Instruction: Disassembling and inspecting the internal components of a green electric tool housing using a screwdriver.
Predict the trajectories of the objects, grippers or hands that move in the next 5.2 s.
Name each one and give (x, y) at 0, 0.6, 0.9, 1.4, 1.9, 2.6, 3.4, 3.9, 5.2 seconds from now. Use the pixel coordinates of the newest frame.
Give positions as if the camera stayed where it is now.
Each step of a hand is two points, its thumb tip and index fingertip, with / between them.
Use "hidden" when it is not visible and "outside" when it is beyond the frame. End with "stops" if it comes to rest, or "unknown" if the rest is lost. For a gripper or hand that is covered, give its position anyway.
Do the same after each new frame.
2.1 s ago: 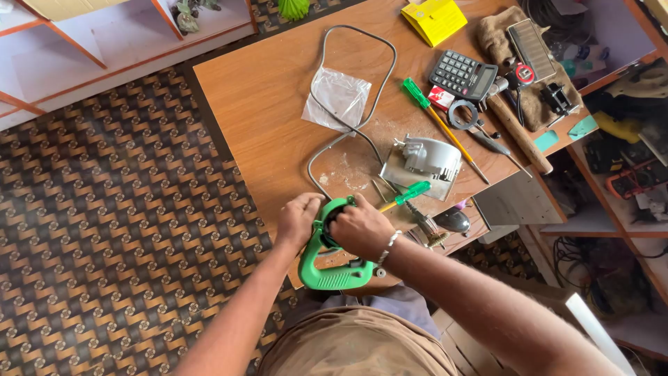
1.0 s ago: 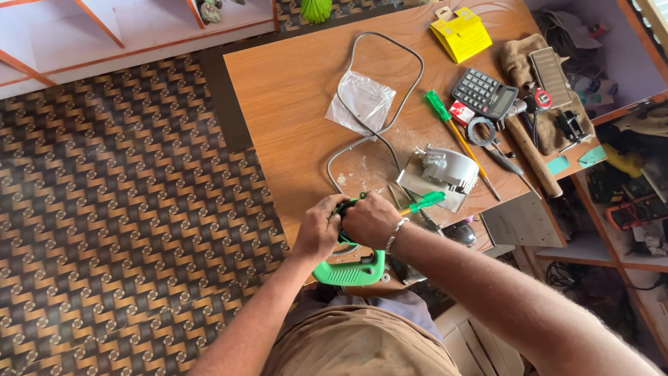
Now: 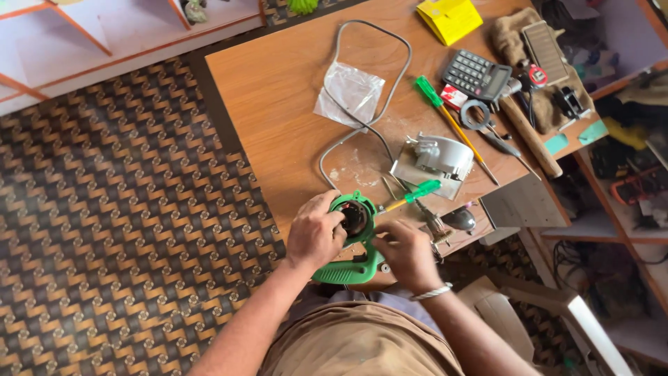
left hand: (338, 225)/(340, 219) (328, 220)/(334, 213) (327, 217)/(336, 212) (329, 212)/(332, 214) (324, 210)/(328, 216) (335, 211)/(334, 206) (337, 207)/(334, 213) (333, 208)/(327, 212) (339, 212)/(343, 203)
right hand: (377, 239)/(381, 232) (368, 235)/(376, 229) (368, 234)/(376, 230) (370, 233)/(378, 230) (370, 232)/(379, 228) (372, 226)/(368, 208) stops

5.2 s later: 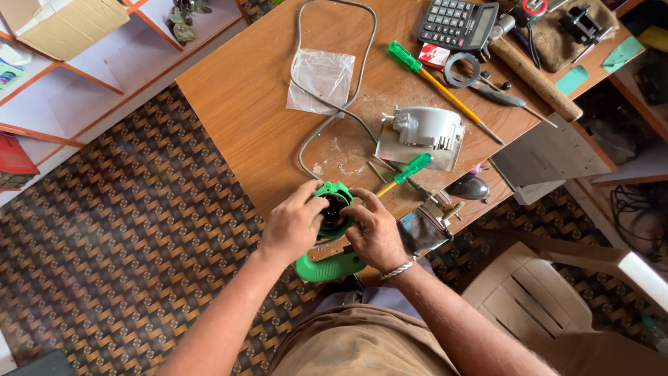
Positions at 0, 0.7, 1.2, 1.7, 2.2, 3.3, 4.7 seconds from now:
green electric tool housing: (331, 230) (337, 229) (334, 231) (335, 235) (329, 234) (334, 232) (346, 230)
long green-handled yellow screwdriver: (444, 92) (444, 92) (444, 92) (444, 92) (444, 92) (444, 92) (412, 230)
left hand: (322, 216)/(325, 206) (326, 212)/(318, 215) (319, 211)/(315, 216) (327, 208)/(326, 211) (323, 210)/(316, 190) (325, 209)/(313, 197) (327, 219)/(337, 196)
right hand: (355, 227)/(344, 211) (352, 226)/(341, 208) (351, 228)/(341, 210) (350, 228)/(341, 212) (354, 227)/(341, 212) (485, 135)/(485, 127) (434, 236)/(420, 231)

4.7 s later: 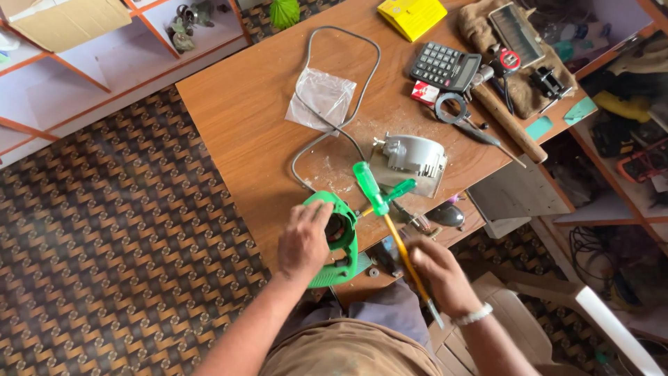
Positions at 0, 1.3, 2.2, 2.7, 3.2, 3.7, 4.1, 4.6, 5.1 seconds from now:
green electric tool housing: (334, 236) (318, 236) (315, 228) (319, 227) (319, 228) (322, 229) (335, 228) (322, 225) (332, 224)
long green-handled yellow screwdriver: (397, 240) (409, 198) (453, 181) (424, 180) (406, 171) (390, 170) (403, 170) (439, 225) (493, 288)
left hand: (317, 224)/(329, 203) (311, 198)/(312, 190) (317, 189)/(300, 182) (318, 188)/(303, 181) (319, 190)/(303, 185) (321, 191)/(302, 185) (316, 194)/(314, 185) (315, 194)/(312, 188) (318, 191)/(316, 182)
right hand: (416, 247)/(403, 242) (344, 202)/(378, 207) (573, 177)/(514, 185) (516, 167)/(474, 182) (481, 148)/(447, 163) (456, 139)/(427, 165) (382, 155)/(367, 168) (442, 222)/(434, 212) (511, 304)/(508, 310)

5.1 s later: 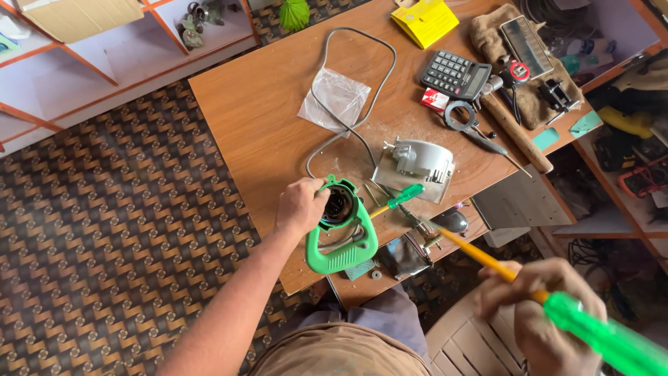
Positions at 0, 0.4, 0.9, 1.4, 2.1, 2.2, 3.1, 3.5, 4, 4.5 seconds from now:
long green-handled yellow screwdriver: (511, 277) (436, 286) (374, 267) (372, 260) (366, 252) (368, 253) (369, 249) (368, 245) stops
right hand: (526, 295)/(523, 301) (436, 295)/(434, 289) (365, 270)/(365, 264) (363, 262)/(364, 254) (357, 254)/(359, 246) (359, 254)/(362, 249) (360, 249)/(360, 244) (358, 248)/(359, 242) (363, 242)/(362, 237) (362, 249)/(364, 243)

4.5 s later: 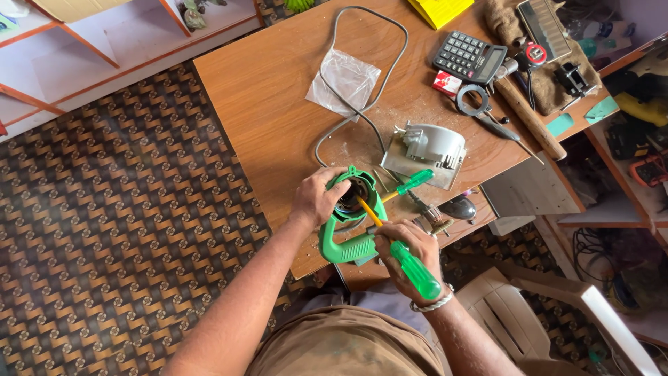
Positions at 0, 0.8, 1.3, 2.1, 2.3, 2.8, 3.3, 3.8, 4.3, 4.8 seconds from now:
long green-handled yellow screwdriver: (388, 235) (390, 238) (382, 231) (373, 234) (371, 234) (373, 229) (379, 234) (382, 237) (380, 232) (503, 233)
right hand: (377, 239)/(379, 233) (378, 241)/(381, 237) (371, 234)/(373, 228) (360, 239)/(365, 232) (359, 239)/(363, 231) (361, 234)/(365, 225) (367, 237)/(371, 231) (369, 237)/(373, 232) (367, 233)/(371, 228) (476, 216)/(453, 218)

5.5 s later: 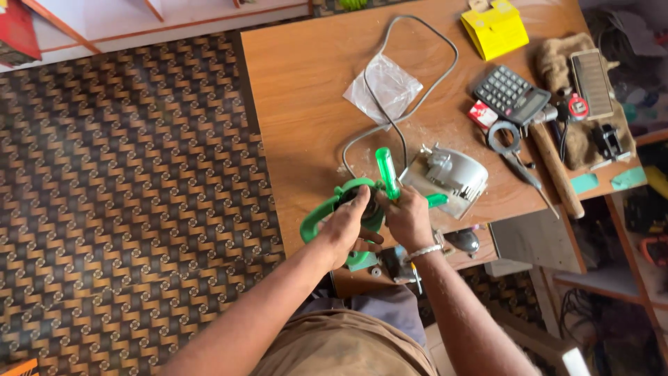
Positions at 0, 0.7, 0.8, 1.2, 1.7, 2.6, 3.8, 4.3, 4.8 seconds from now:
green electric tool housing: (342, 212) (336, 214) (334, 214) (329, 217) (332, 219) (328, 227) (348, 219) (353, 217) (358, 214)
long green-handled yellow screwdriver: (399, 214) (393, 230) (392, 229) (381, 220) (382, 223) (394, 205) (513, 191) (542, 187) (516, 195)
left hand: (362, 185)/(378, 206) (365, 202)/(360, 203) (360, 206)/(354, 206) (331, 214)/(338, 222) (329, 216)/(351, 217) (309, 254)/(324, 243) (315, 257)/(329, 266) (322, 254)/(333, 273) (326, 249)/(345, 254)
right hand: (378, 194)/(383, 196) (373, 214)/(378, 219) (371, 215)/(373, 220) (357, 197)/(349, 196) (354, 202)/(351, 205) (373, 191)/(358, 188) (513, 180)/(496, 184) (584, 173)/(520, 181) (521, 189)/(501, 190)

